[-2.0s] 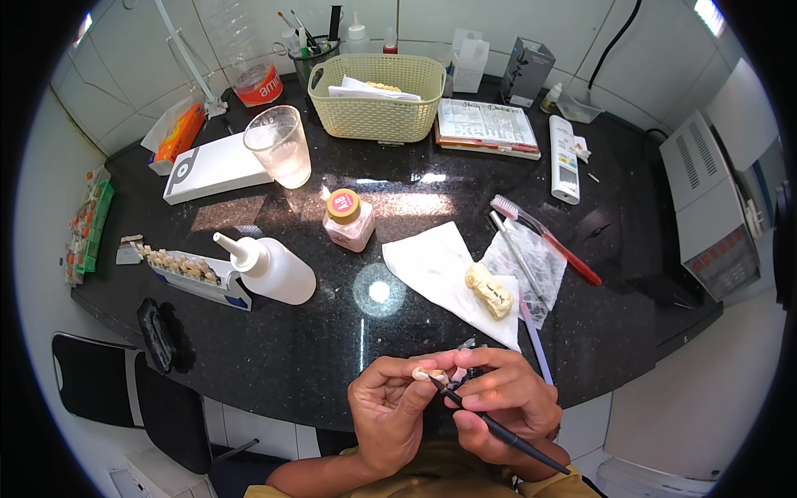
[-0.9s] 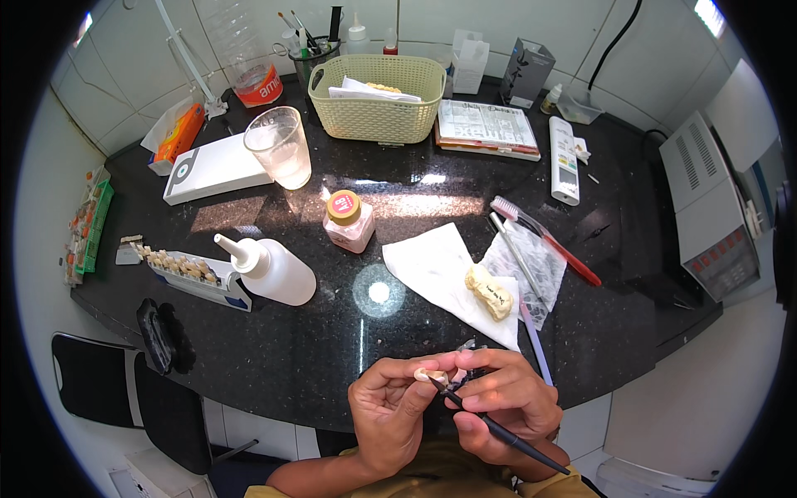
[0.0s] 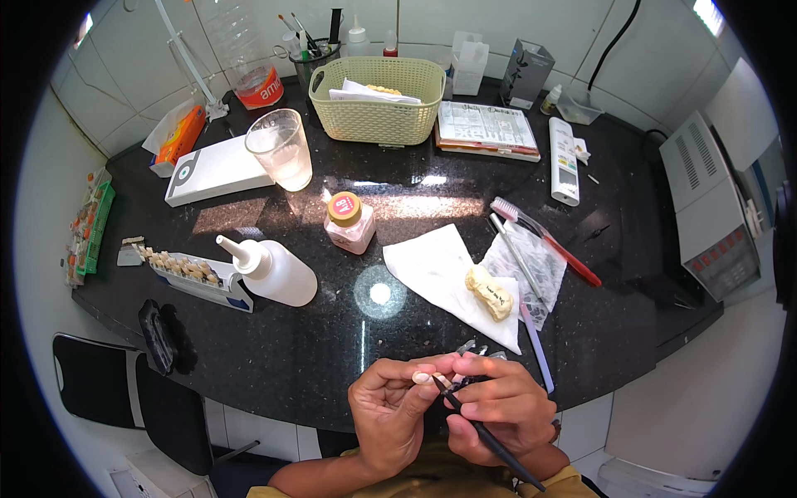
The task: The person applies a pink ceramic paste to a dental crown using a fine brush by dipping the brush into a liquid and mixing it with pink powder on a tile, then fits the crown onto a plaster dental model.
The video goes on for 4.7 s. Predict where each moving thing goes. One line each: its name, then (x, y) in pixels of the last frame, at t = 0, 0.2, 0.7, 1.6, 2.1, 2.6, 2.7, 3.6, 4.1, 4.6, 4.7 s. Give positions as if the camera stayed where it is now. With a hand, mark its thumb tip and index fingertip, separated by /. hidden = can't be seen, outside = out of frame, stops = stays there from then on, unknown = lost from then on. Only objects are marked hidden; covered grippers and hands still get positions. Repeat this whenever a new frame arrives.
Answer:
black fine brush: (487, 437) (486, 435) (521, 413) (570, 359) (328, 52) (460, 58) (588, 207) (540, 413) (535, 420) stops
ceramic dental crown bridge: (427, 378) (428, 377) (442, 372) (443, 365) (424, 334) (417, 349) (422, 348) (435, 347) (423, 350) stops
left hand: (427, 384)/(421, 374) (431, 384)/(421, 373) (434, 377)/(435, 365) (434, 362)/(443, 362) (413, 340)/(426, 334) (409, 348)/(420, 349) (413, 345)/(423, 347) (427, 351)/(431, 349) (414, 351)/(419, 348) stops
right hand: (438, 417)/(463, 402) (438, 416)/(463, 403) (476, 407)/(510, 385) (559, 353)/(559, 328) (308, 88)/(322, 81) (394, 86)/(421, 76) (538, 190)/(552, 182) (514, 404)/(522, 393) (502, 410)/(516, 399) stops

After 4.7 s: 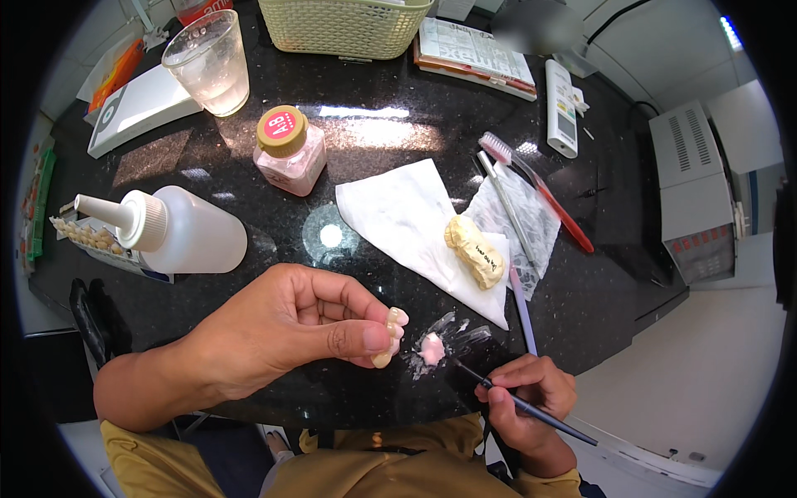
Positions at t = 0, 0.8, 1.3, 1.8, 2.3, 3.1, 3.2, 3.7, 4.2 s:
black fine brush: (523, 405) (507, 420) (472, 419) stops
ceramic dental crown bridge: (392, 335) (399, 348) (399, 357) stops
left hand: (379, 338)/(383, 330) (392, 354)/(392, 349) (393, 365)/(396, 359) stops
right hand: (485, 390)/(499, 382) (477, 430)/(505, 412) (446, 422)/(478, 415) stops

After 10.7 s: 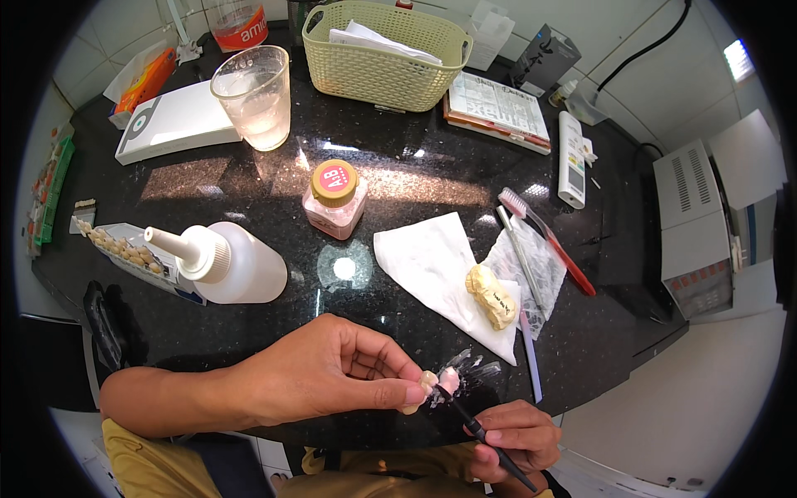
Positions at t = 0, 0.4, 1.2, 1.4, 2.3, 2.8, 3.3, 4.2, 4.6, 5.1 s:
black fine brush: (484, 438) (493, 440) (488, 443) (488, 443) (486, 447) (489, 443) (491, 441) (484, 228) (481, 234) (507, 288)
ceramic dental crown bridge: hidden (427, 391) (428, 393) (428, 393) (429, 392) (428, 393) (428, 393) (415, 331) (424, 351) (421, 364)
white paper tissue: (438, 273) (438, 273) (438, 273) (438, 273) (438, 273) (438, 273) (438, 273) (438, 273) (442, 285) (439, 321)
right hand: (467, 444)/(492, 433) (476, 445)/(502, 434) (472, 446)/(493, 438) (473, 446)/(494, 439) (465, 450)/(490, 439) (473, 448)/(493, 437) (477, 444)/(495, 434) (457, 244)/(453, 205) (449, 254)/(456, 235) (451, 311)/(456, 295)

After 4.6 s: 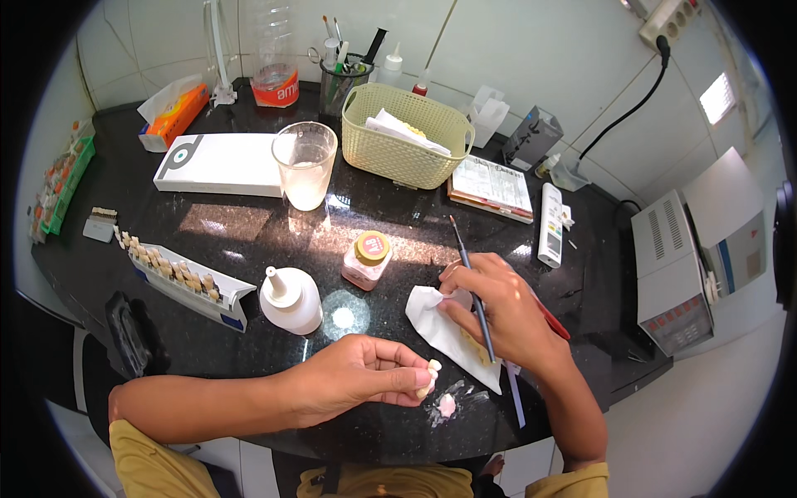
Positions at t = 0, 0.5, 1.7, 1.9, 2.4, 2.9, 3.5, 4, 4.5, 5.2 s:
black fine brush: (473, 289) (493, 327) (480, 351) (479, 351) (478, 353) (521, 311) (567, 290) (479, 291) stops
ceramic dental crown bridge: (430, 376) (427, 385) (420, 394) (419, 394) (420, 395) (430, 394) (417, 348) (421, 348) (418, 339) (424, 347)
yellow plaster dental model: (474, 344) (474, 344) (474, 344) (474, 344) (474, 344) (474, 344) (474, 344) (474, 344) (492, 314) (442, 346)
white paper tissue: (442, 327) (441, 353) (430, 359) (430, 359) (430, 356) (452, 348) (429, 320) stops
left hand: (423, 374)/(428, 376) (426, 379)/(428, 392) (421, 382)/(425, 395) (421, 383)/(425, 395) (421, 383)/(425, 394) (426, 398)/(425, 399) (412, 355)/(415, 347) (412, 347)/(418, 341) (410, 341)/(421, 332) (413, 354)/(419, 346)
right hand: (448, 304)/(454, 290) (450, 346)/(454, 333) (461, 379)/(436, 369) (459, 382)/(434, 369) (458, 385)/(434, 371) (492, 326)/(478, 310) (531, 280)/(515, 280) (481, 316)/(491, 289) (487, 342)/(487, 313) (440, 375)/(441, 346)

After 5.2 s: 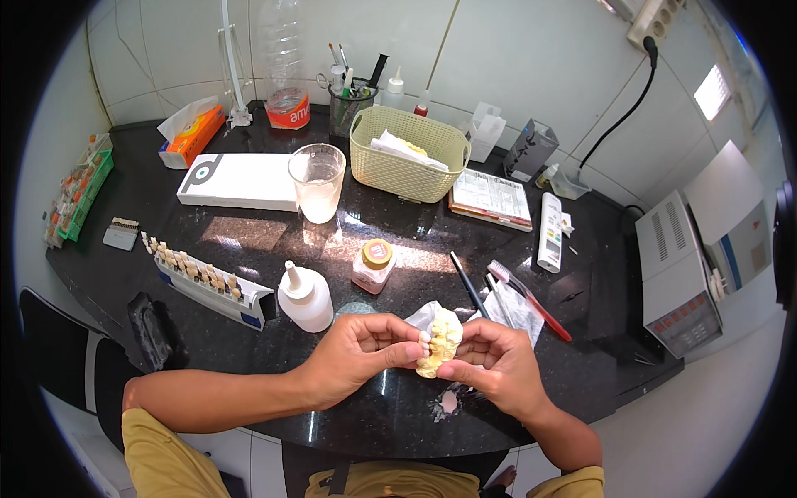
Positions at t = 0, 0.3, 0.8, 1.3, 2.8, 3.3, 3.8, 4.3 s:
ceramic dental crown bridge: (425, 345) (426, 348) (428, 353) (420, 361) (423, 361) (424, 363) (424, 368) (427, 372)
yellow plaster dental model: (441, 344) (439, 346) (439, 349) (437, 356) (437, 357) (437, 357) (438, 361) (440, 369)
left hand: (414, 351)/(421, 344) (417, 355)/(423, 348) (417, 360)/(427, 350) (411, 360)/(422, 352) (413, 360)/(416, 352) (414, 363)/(419, 356) (412, 362)/(421, 357) (414, 373)/(425, 363)
right hand: (439, 369)/(441, 344) (436, 372)/(440, 347) (433, 380)/(442, 349) (426, 393)/(452, 347) (431, 385)/(447, 330) (430, 388)/(446, 329) (424, 401)/(456, 338) (421, 413)/(460, 348)

